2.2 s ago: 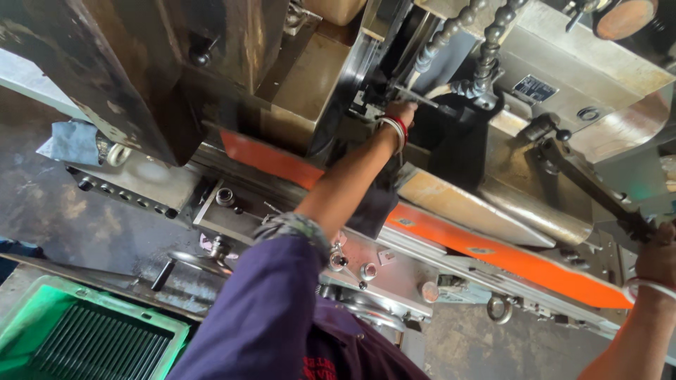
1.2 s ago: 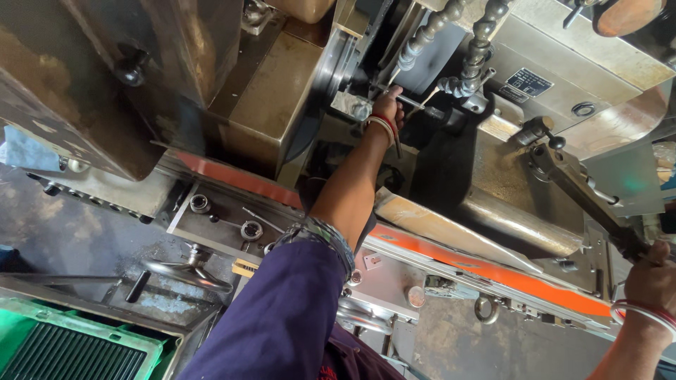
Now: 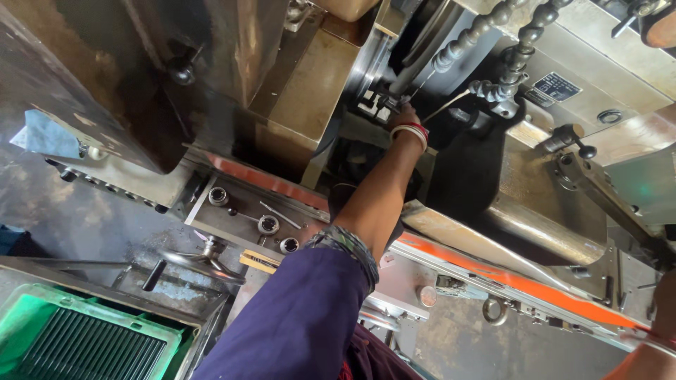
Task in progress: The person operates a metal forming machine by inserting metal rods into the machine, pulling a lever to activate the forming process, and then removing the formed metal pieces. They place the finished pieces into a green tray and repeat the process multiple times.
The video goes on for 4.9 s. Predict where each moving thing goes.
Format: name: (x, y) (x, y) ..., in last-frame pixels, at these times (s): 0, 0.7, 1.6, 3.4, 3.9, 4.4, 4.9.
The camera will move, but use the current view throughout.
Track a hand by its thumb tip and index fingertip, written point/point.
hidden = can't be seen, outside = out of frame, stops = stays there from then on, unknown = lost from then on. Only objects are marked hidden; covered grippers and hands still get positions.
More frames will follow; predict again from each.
steel rod: (389, 109) (413, 104) hidden hidden (343, 369) outside outside
steel rod: (426, 125) (424, 97) hidden hidden hidden hidden hidden
small metal rod clamp: hidden (380, 101) hidden hidden hidden outside outside
left hand: (410, 88)/(413, 98) (401, 75)/(402, 71) (364, 194)/(354, 193) unknown
right hand: (664, 261)/(657, 275) (666, 282)/(662, 294) (387, 290)/(401, 276) outside outside outside outside

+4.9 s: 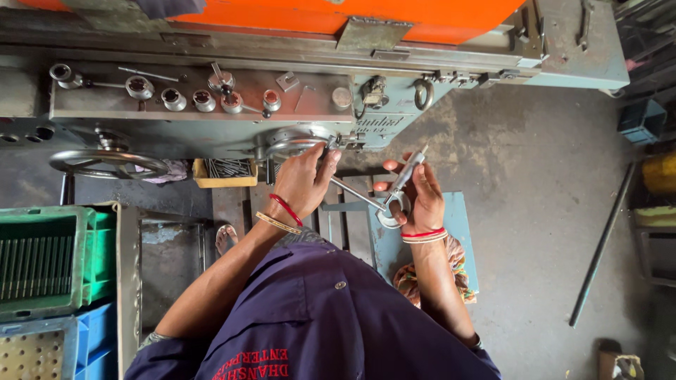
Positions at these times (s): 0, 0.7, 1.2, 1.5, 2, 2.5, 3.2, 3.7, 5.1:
steel rod: (351, 190) (356, 197) (356, 197) (355, 200) (353, 199) (354, 201) (355, 201) (354, 199) (350, 208)
small metal rod clamp: (331, 145) (335, 149) (335, 150) (333, 153) (329, 153) (330, 155) (331, 156) (327, 152) (325, 162)
left hand: (337, 153)/(327, 159) (344, 160)/(330, 168) (345, 163)/(331, 167) (343, 166)/(331, 171) (341, 165)/(330, 166) (340, 165)/(333, 169) (342, 165)/(335, 169) (338, 163)/(333, 165) (334, 172)/(329, 173)

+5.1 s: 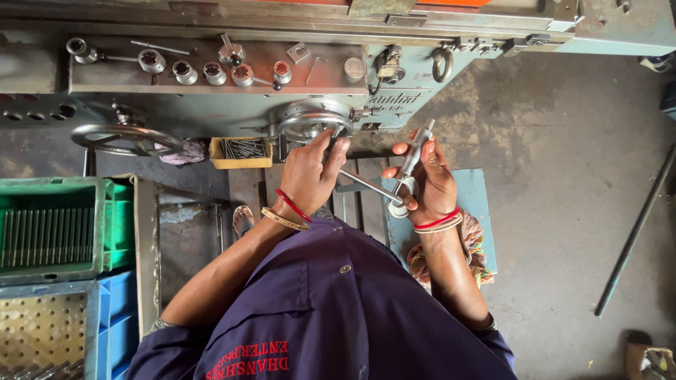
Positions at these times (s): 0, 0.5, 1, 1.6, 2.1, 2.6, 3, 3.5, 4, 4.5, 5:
steel rod: (363, 183) (364, 187) (372, 199) (374, 206) (370, 201) (374, 200) (372, 200) (370, 202) (372, 203) (373, 203) (382, 209)
small metal rod clamp: (337, 134) (336, 138) (346, 149) (347, 155) (342, 150) (347, 149) (346, 149) (345, 153) (347, 154) (347, 152) (358, 160)
silver micrometer: (410, 166) (407, 169) (391, 168) (394, 174) (388, 172) (390, 169) (388, 169) (385, 170) (386, 171) (384, 170) (383, 166)
left hand: (347, 144)/(341, 146) (349, 148)/(339, 155) (357, 160)/(350, 161) (356, 167)/(354, 163) (351, 162)/(347, 167) (355, 161)/(352, 162) (354, 161)/(349, 166) (354, 166)/(352, 160) (355, 167)/(352, 163) (353, 163)/(345, 164) (366, 170)/(352, 159)
right hand: (435, 145)/(416, 135) (434, 148)/(410, 137) (418, 147)/(398, 135) (424, 148)/(395, 142) (415, 148)/(394, 141) (418, 147)/(394, 139) (415, 148)/(394, 135) (410, 150)/(388, 131) (416, 150)/(390, 142) (415, 146)/(389, 137) (411, 145)/(386, 132)

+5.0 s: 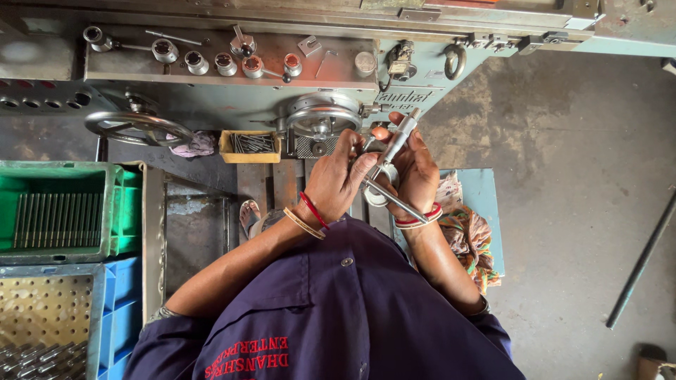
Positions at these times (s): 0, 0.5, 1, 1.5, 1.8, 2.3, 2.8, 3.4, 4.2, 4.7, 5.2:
steel rod: (389, 196) (388, 195) (349, 157) (137, 151) (106, 167) (86, 153) (89, 144) (77, 129) (65, 129) (96, 116) (94, 96)
small metal rod clamp: (365, 146) (361, 143) (308, 103) (64, 156) (37, 175) (21, 145) (28, 132) (12, 113) (20, 98) (25, 90) (22, 80)
silver micrometer: (391, 152) (390, 151) (408, 161) (417, 205) (411, 197) (411, 197) (411, 197) (411, 197) (411, 197) hidden hidden
left hand: (374, 156)/(360, 145) (365, 152)/(358, 144) (307, 115)/(311, 110) (75, 149)/(66, 152) (40, 167)/(64, 182) (32, 142)/(49, 164) (30, 126)/(52, 149) (18, 114)/(41, 136) (9, 114)/(29, 132) (32, 92)/(53, 114) (31, 88)/(41, 101)
right hand: (420, 132)/(395, 120) (420, 130)/(396, 120) (430, 143)/(408, 138) (412, 202)/(424, 188) (349, 156)/(353, 157) (304, 131)/(308, 137) (311, 131)/(318, 133) (307, 124)/(318, 127) unknown

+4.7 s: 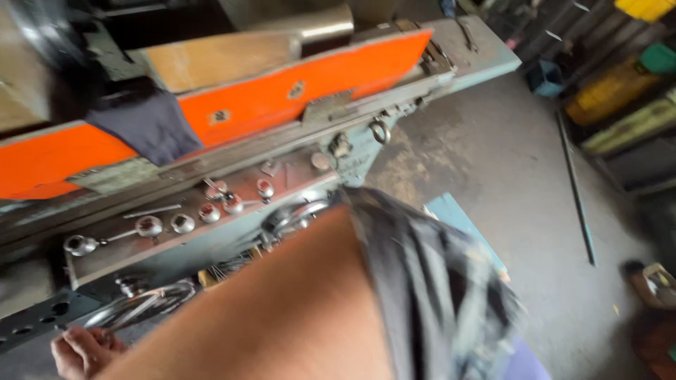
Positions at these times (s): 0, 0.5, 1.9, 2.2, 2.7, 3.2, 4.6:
steel rod: (132, 320) (139, 302) (19, 365) (15, 378) outside outside outside
small metal rod clamp: (61, 330) (71, 323) outside outside outside outside outside
ball-tipped control lever: (119, 235) (119, 235) (119, 221) (122, 228) stops
left hand: (71, 329)/(89, 340) (83, 326)/(92, 333) outside/(2, 379) outside outside outside outside

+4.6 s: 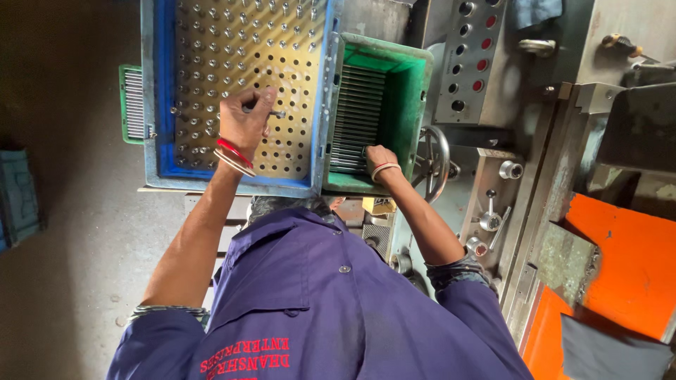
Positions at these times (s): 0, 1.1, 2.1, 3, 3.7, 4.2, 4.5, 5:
steel rod: (272, 113) (263, 132) (259, 128) hidden hidden hidden hidden hidden
steel rod: (351, 171) (347, 142) (378, 145) (376, 133) (393, 162) (381, 197) (422, 281) (436, 370)
small metal rod clamp: (250, 102) (238, 123) (236, 116) hidden hidden (373, 174) (420, 245) (455, 324)
left hand: (272, 90)/(275, 105) (260, 110)/(261, 129) (258, 108)/(256, 119) (263, 72)/(259, 76) (265, 32)/(249, 27) (383, 166)/(363, 176) (438, 236)/(431, 245) (469, 337)/(466, 332)
right hand: (371, 158)/(370, 157) (359, 155)/(360, 152) (373, 147)/(374, 148) (376, 137)/(374, 137) (377, 162)/(374, 174) (381, 213)/(371, 209) (417, 303)/(421, 305) (432, 375)/(435, 368)

